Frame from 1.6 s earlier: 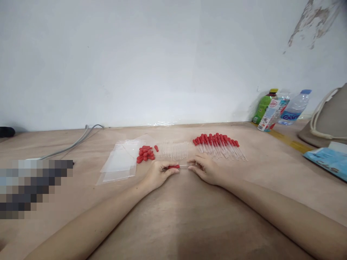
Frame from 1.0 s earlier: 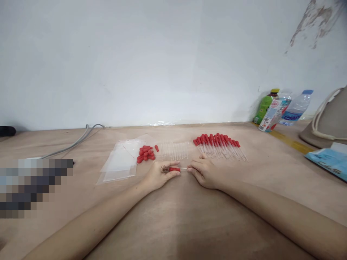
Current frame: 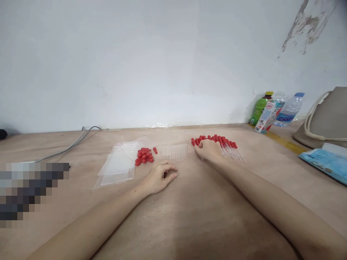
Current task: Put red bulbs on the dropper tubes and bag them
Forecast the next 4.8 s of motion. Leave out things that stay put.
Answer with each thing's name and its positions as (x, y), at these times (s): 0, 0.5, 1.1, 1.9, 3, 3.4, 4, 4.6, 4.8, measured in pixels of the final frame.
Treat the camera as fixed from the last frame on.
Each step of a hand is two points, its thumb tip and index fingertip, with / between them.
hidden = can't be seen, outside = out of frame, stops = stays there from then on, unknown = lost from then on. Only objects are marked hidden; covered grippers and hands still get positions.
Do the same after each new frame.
red rubber bulb: (155, 150) (155, 150) (155, 150) (156, 150) (173, 166) (174, 170) stops
clear dropper tube: hidden hidden (186, 148) (191, 158) (185, 167) (184, 170) (185, 169) (183, 172) (182, 172)
left hand: (176, 174)/(179, 172) (176, 174)/(180, 172) (178, 175)/(181, 172) (160, 145)/(155, 146) (177, 169)/(175, 164) (179, 172)/(180, 172) (179, 173)/(180, 169) (179, 175)/(179, 166) (179, 175)/(180, 165)
right hand: (198, 146)/(201, 152) (194, 146)/(199, 150) (189, 150)/(190, 151) (197, 163)/(193, 160) (192, 171)/(191, 172) (191, 172)/(189, 175) (191, 170)/(188, 171) (188, 171)/(188, 175) (186, 171)/(188, 176)

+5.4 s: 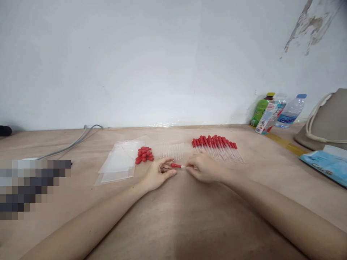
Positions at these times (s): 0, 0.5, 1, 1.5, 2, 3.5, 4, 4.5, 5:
red rubber bulb: (176, 165) (214, 138) hidden hidden hidden hidden hidden hidden hidden
red rubber bulb: hidden hidden hidden hidden (148, 150) (176, 166) (176, 172) (174, 174) (174, 173)
clear dropper tube: hidden hidden hidden (182, 151) (184, 146) (185, 168) (186, 172) (185, 173) (183, 173)
left hand: (177, 172)/(176, 160) (177, 175)/(178, 167) (178, 176)/(179, 170) (166, 159)/(167, 154) (152, 151)/(148, 152) (177, 167)/(179, 169) (178, 173)/(181, 174) (179, 176)/(181, 175) (179, 176)/(182, 175)
right hand: (189, 166)/(189, 170) (210, 142)/(214, 148) (190, 145)/(193, 149) (182, 147)/(184, 149) (186, 148)/(190, 150) (191, 171)/(190, 172) (191, 171)/(188, 173) (188, 172)/(190, 176) (184, 172)/(187, 180)

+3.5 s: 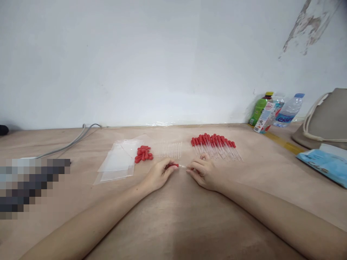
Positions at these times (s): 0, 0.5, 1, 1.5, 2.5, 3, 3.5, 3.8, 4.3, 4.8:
red rubber bulb: (175, 165) (176, 171) (173, 172) (173, 172) (216, 138) hidden hidden hidden hidden hidden
red rubber bulb: hidden hidden hidden hidden hidden hidden (146, 152) (146, 151) (175, 167) (174, 165)
clear dropper tube: hidden hidden hidden hidden hidden hidden (179, 151) (179, 145) (193, 156) (186, 164)
left hand: (177, 166)/(178, 168) (178, 172)/(181, 173) (178, 175)/(180, 174) (179, 175)/(182, 173) (173, 170)/(169, 171) (174, 170)/(173, 169) (149, 161)/(146, 156) (147, 156)/(145, 155) (172, 168)/(179, 165) (176, 166)/(178, 166)
right hand: (190, 170)/(189, 171) (190, 170)/(187, 171) (187, 170)/(189, 175) (184, 171)/(186, 178) (208, 141)/(213, 144) (184, 147)/(186, 146) (179, 146)/(183, 147) (180, 145)/(182, 148) (194, 158)/(193, 158) (193, 167)/(190, 166)

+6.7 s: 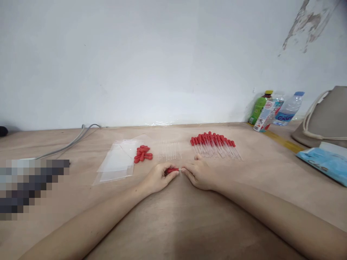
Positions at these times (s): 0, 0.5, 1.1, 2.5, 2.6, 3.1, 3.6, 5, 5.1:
red rubber bulb: (173, 170) (205, 138) hidden hidden hidden hidden hidden hidden hidden
red rubber bulb: hidden hidden hidden hidden (171, 164) (175, 169) (174, 164) (173, 171) (173, 172)
clear dropper tube: hidden hidden hidden (188, 157) (188, 157) (186, 163) (184, 166) (183, 171) (182, 172)
left hand: (178, 172)/(180, 172) (176, 170)/(175, 163) (176, 172)/(177, 168) (160, 164)/(160, 164) (166, 170)/(168, 167) (175, 169)/(177, 170) (176, 167)/(176, 167) (178, 175)/(180, 176) (178, 175)/(179, 176)
right hand: (184, 170)/(186, 174) (200, 141)/(203, 149) (183, 146)/(188, 149) (195, 161)/(193, 160) (195, 162)/(191, 160) (192, 166)/(192, 167) (190, 169)/(191, 171) (187, 170)/(190, 175) (186, 171)/(189, 176)

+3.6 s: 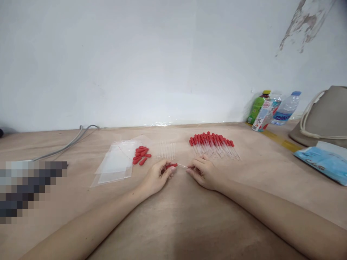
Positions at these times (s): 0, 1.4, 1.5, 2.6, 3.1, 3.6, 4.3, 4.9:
red rubber bulb: (173, 165) (172, 172) (172, 173) (187, 141) (184, 141) stops
clear dropper tube: (183, 167) (182, 172) (181, 172) (189, 147) hidden hidden (189, 152) (189, 152)
red rubber bulb: hidden hidden hidden hidden (144, 161) (153, 163) (169, 165) (170, 168)
clear dropper tube: hidden hidden hidden hidden (175, 152) (175, 151) (182, 164) (179, 168)
left hand: (175, 167)/(175, 167) (177, 175)/(179, 176) (177, 175)/(179, 176) (174, 173)/(176, 170) (172, 170)/(172, 168) (146, 159)/(147, 157) (171, 167)/(172, 166) (172, 169)/(174, 169)
right hand: (189, 170)/(190, 171) (186, 170)/(189, 176) (185, 171)/(188, 177) (190, 145)/(193, 148) (178, 146)/(182, 148) (177, 148)/(179, 150) (189, 168)/(183, 165) (187, 171)/(180, 168)

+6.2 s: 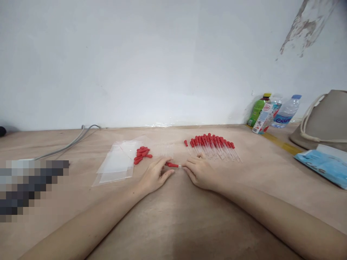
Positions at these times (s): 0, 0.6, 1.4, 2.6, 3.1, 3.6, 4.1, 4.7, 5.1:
red rubber bulb: (172, 165) (189, 141) stops
clear dropper tube: (182, 166) (192, 148) hidden hidden hidden hidden hidden hidden hidden
red rubber bulb: hidden (149, 156) hidden (169, 164) (172, 168) (174, 173) (174, 174) (173, 175) (189, 150)
clear dropper tube: hidden (174, 152) (174, 152) (188, 162) (182, 168) (184, 172) (183, 174) (181, 175) (196, 157)
left hand: (173, 170)/(173, 161) (173, 173)/(177, 167) (166, 164)/(169, 161) (171, 168)/(170, 162) (175, 171)/(177, 168) (176, 175)/(179, 175) (177, 177)/(179, 177) (178, 177)/(179, 179) (173, 172)/(176, 167)
right hand: (187, 167)/(184, 169) (191, 144)/(195, 151) (175, 147)/(178, 150) (194, 166)/(189, 161) (189, 171)/(186, 170) (190, 172)/(185, 173) (189, 172)/(187, 176) (184, 174)/(185, 180) (195, 157)/(197, 164)

